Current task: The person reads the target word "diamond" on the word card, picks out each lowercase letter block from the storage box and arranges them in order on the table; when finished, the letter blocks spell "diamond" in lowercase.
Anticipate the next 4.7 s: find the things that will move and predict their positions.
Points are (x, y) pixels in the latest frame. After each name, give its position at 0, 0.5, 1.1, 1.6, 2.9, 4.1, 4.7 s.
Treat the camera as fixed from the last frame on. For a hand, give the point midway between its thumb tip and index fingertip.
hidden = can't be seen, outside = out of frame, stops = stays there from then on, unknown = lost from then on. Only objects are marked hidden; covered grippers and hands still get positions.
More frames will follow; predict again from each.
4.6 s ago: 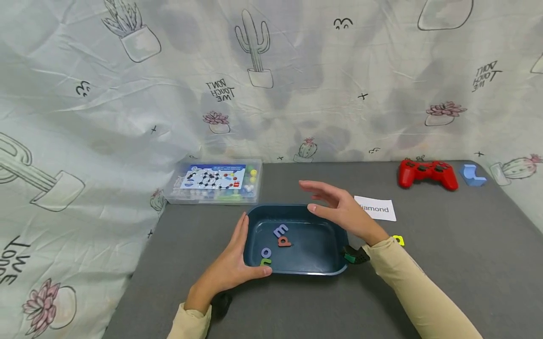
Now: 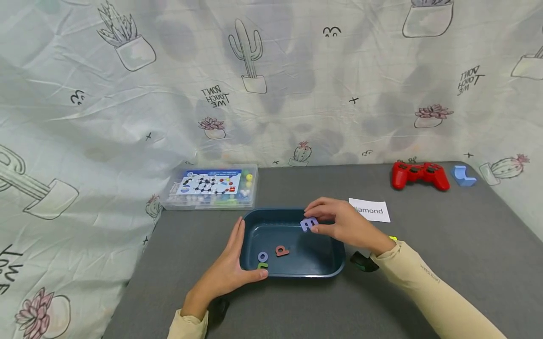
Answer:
purple letter m: (309, 224) (331, 223) (357, 225) (383, 226) (409, 241) stops
right hand: (305, 226) (327, 227) (355, 228) (382, 229) (409, 244) (407, 244) (408, 232)

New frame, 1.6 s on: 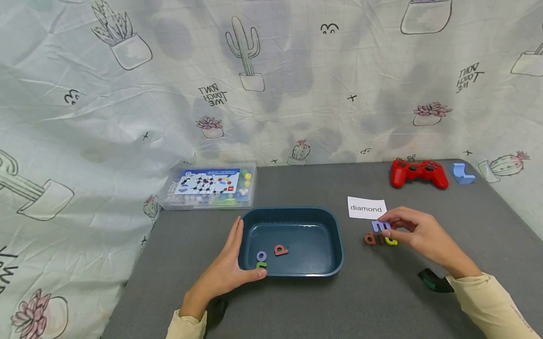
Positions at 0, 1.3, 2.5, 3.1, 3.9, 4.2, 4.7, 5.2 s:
purple letter m: (381, 226) (408, 241) stops
right hand: (380, 229) (408, 244) (406, 244) (407, 231) (390, 192) (365, 185) (312, 181) (271, 195)

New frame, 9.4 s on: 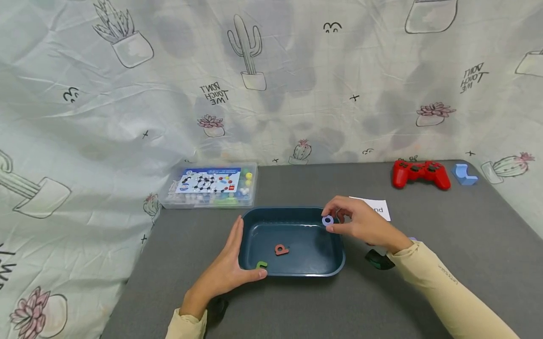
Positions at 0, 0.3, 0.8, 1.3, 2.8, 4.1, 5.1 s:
purple letter o: (327, 220) (342, 219) (368, 224) (399, 228) (425, 240) stops
right hand: (323, 224) (335, 223) (361, 227) (392, 231) (423, 243) (421, 242) (417, 203)

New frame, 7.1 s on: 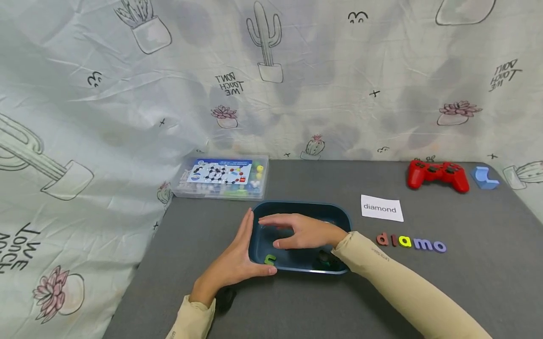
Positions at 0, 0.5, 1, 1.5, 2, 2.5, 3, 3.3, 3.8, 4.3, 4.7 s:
green letter n: (270, 259) (270, 259) (275, 260) (272, 252) (276, 240) (293, 228) (317, 223) (334, 223) (359, 223) (383, 226) (403, 228)
right hand: (262, 234) (263, 259) (268, 269) (266, 259) (269, 244) (289, 232) (313, 227) (332, 226) (358, 226) (382, 227) (401, 229)

